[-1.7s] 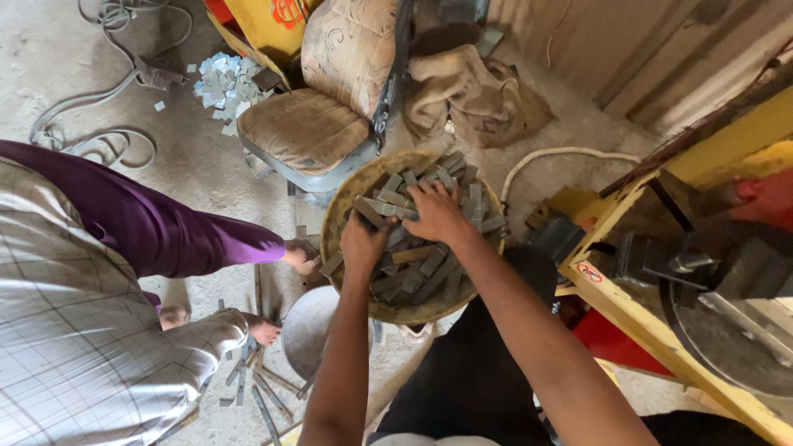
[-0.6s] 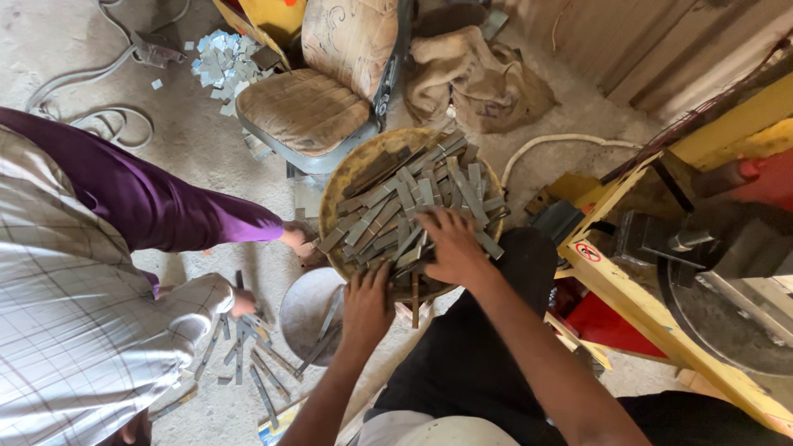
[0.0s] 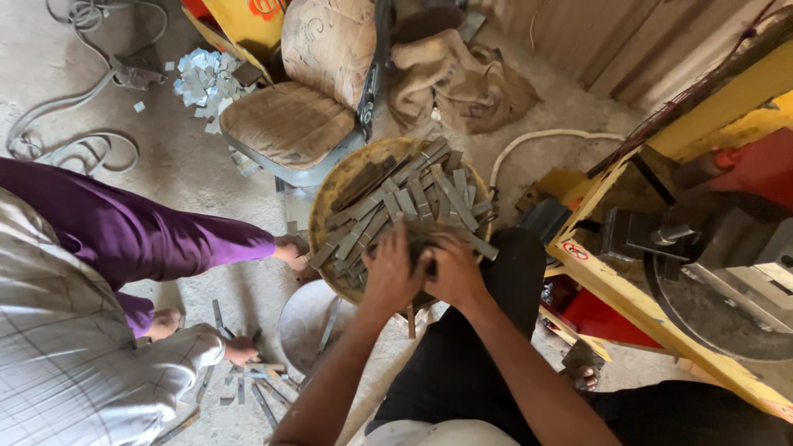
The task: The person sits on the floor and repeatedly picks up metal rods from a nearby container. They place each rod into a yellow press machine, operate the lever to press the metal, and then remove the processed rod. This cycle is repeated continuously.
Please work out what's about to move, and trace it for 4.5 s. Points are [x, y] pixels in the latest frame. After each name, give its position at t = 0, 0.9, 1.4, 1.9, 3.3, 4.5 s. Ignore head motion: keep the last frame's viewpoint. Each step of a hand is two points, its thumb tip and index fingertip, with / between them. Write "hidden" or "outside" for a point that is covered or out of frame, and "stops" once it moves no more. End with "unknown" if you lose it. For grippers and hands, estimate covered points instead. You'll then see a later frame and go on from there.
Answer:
bunch of long metal strips: hidden hidden hidden [355, 219] [333, 164] [379, 251]
left hand: [431, 253]/[399, 216] [371, 197]/[352, 183] [376, 210]/[354, 207] [384, 208]/[363, 194] [339, 180]/[322, 178] [362, 240]/[350, 238]
right hand: [423, 273]/[424, 249] [448, 275]/[455, 262] [447, 273]/[448, 263] [399, 270]/[403, 232] [393, 269]/[398, 231] [397, 263]/[410, 225]

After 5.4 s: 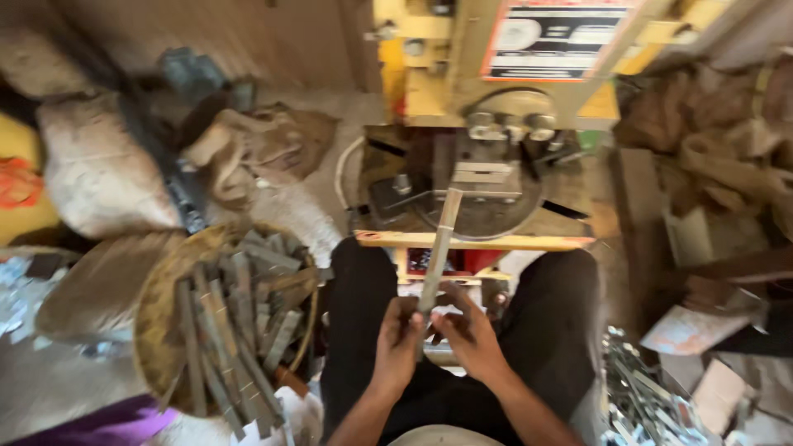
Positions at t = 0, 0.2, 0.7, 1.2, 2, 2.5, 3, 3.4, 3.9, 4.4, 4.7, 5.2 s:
long flat metal strip: [440, 251] [488, 253] [495, 252] [481, 248] [484, 243] [513, 308] [489, 239] [481, 242] [482, 243] [481, 240] [488, 242] [304, 340]
left hand: [420, 314]/[421, 312] [474, 309]/[469, 299] [499, 234]/[494, 221] [485, 194]/[481, 196] [485, 191]/[480, 193] [511, 283]/[523, 262] [495, 234]/[486, 229] [483, 196]/[480, 196] [486, 195]/[479, 184] [486, 191]/[482, 187] [493, 196]/[489, 196] [311, 329]/[289, 316]
right hand: [436, 317]/[440, 286] [483, 291]/[485, 272] [503, 273]/[498, 261] [489, 275]/[495, 239] [495, 269]/[497, 234] [511, 287]/[494, 277] [498, 282]/[497, 256] [484, 284]/[490, 247] [487, 285]/[491, 249] [489, 282]/[492, 245] [492, 262]/[494, 233] [426, 343]/[415, 335]

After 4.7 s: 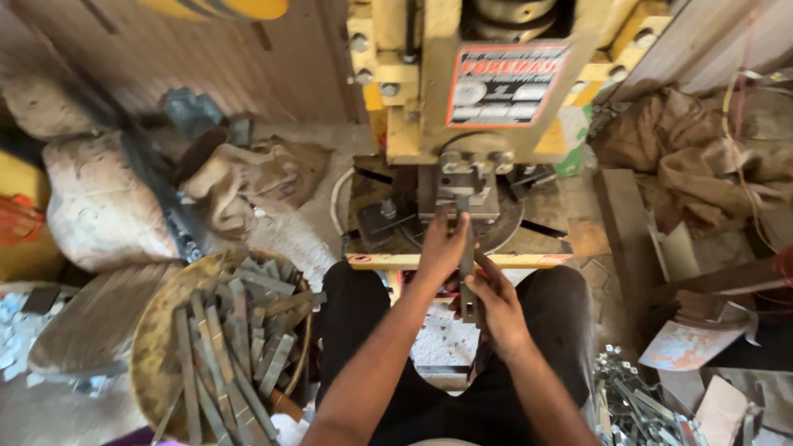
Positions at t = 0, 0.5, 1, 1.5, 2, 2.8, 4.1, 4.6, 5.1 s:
long flat metal strip: [467, 263] [291, 369] outside hidden hidden hidden hidden hidden hidden
long flat metal strip: hidden hidden [189, 395] [180, 368] [312, 282] [472, 261] [461, 270] [473, 315] [470, 270]
left hand: [470, 218]/[466, 218] [298, 357]/[276, 345] outside [183, 387]/[176, 387] [301, 290]/[335, 292] [471, 258]/[474, 250] [455, 218]/[443, 215] [487, 303]/[484, 292] [466, 244]/[464, 244]
right hand: [471, 282]/[473, 254] [412, 365]/[403, 358] [400, 340]/[390, 335] [416, 329]/[407, 324] [419, 320]/[409, 307] [486, 300]/[477, 281] [468, 297]/[466, 266] [529, 293]/[500, 302] [481, 303]/[476, 275]

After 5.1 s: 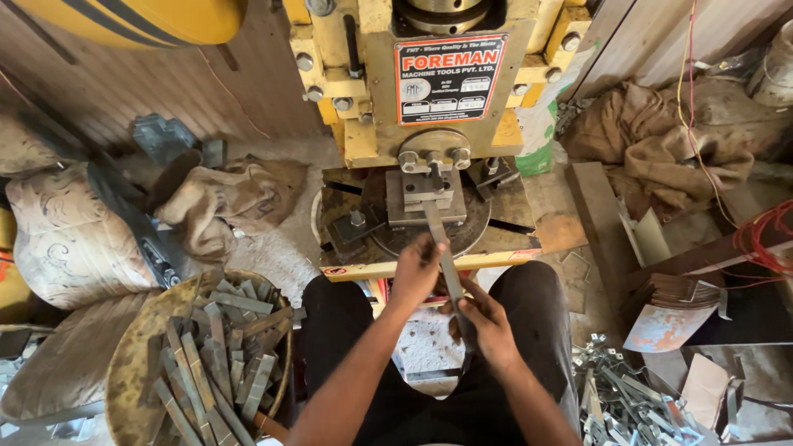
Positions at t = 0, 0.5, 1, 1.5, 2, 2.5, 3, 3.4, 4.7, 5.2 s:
long flat metal strip: [449, 270] [435, 267] [435, 268] [444, 271] outside hidden hidden hidden hidden hidden
long flat metal strip: hidden hidden hidden hidden hidden hidden hidden [347, 361] [440, 251] [442, 260]
left hand: [443, 246]/[443, 246] [430, 220]/[430, 219] [429, 222]/[431, 222] [439, 223]/[440, 226] [279, 397]/[270, 393] [196, 438]/outside [174, 421]/[154, 414] [341, 347]/[339, 319] [432, 207]/[420, 196] [435, 217]/[426, 205]
right hand: [461, 302]/[455, 274] [440, 304]/[443, 267] [440, 304]/[440, 269] [447, 297]/[447, 267] [418, 331]/[409, 328] [398, 337]/[390, 338] [420, 327]/[413, 328] [436, 348]/[425, 344] [456, 289]/[457, 257] [454, 311]/[457, 276]

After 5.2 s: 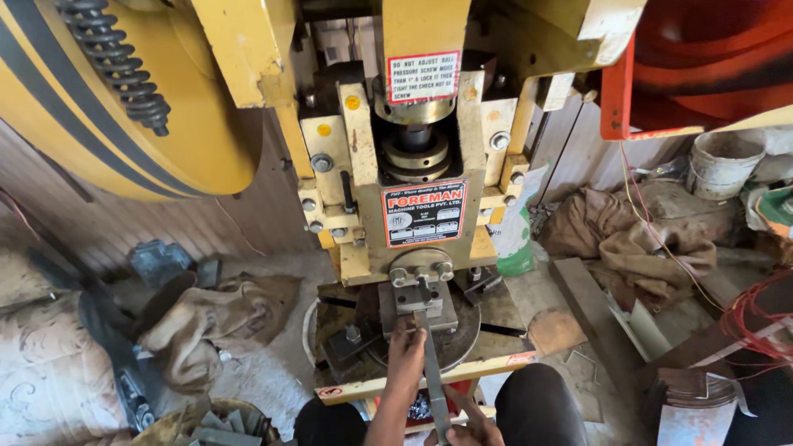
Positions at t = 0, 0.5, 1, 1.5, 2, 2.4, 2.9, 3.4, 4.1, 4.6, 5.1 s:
long flat metal strip: [432, 375] [434, 382] [467, 434] [436, 368] [430, 375] [427, 378] [429, 377] [403, 435] hidden hidden hidden
left hand: [422, 331]/[413, 319] [423, 332]/[416, 318] [467, 416]/[468, 402] [435, 360]/[429, 353] [421, 329]/[415, 323] [419, 331]/[418, 328] [419, 328]/[419, 329] [399, 401]/[404, 395] outside outside outside
right hand: [450, 431]/[449, 391] [453, 433]/[445, 389] [481, 418]/[462, 392] [453, 413]/[454, 378] [441, 426]/[444, 384] [439, 424]/[439, 383] [439, 417]/[439, 379] outside/[414, 443] outside outside outside

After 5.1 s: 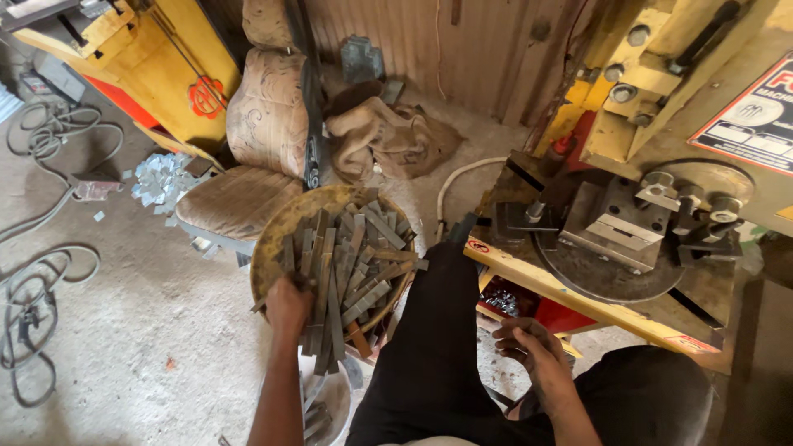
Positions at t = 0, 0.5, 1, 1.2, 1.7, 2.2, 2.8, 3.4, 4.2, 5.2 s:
long flat metal strip: [289, 273] [486, 285] [602, 303] [608, 296] [590, 302] [590, 300] [602, 298] [604, 310] [609, 294] [594, 300]
left hand: [309, 287]/[299, 281] [487, 291]/[490, 297] [599, 311]/[597, 309] [612, 295]/[612, 298] [607, 253]/[608, 251] [611, 250]/[610, 248] [618, 255]/[605, 238] [616, 304]/[608, 300] [615, 295]/[617, 281] [611, 250]/[607, 248]
right hand: [518, 329]/[506, 325] [520, 353]/[518, 330] [604, 361]/[603, 339] [595, 357]/[603, 333] [580, 362]/[593, 330] [581, 360]/[592, 330] [597, 335]/[579, 315] [598, 359]/[598, 334] [597, 345]/[611, 316] [590, 350]/[603, 318]

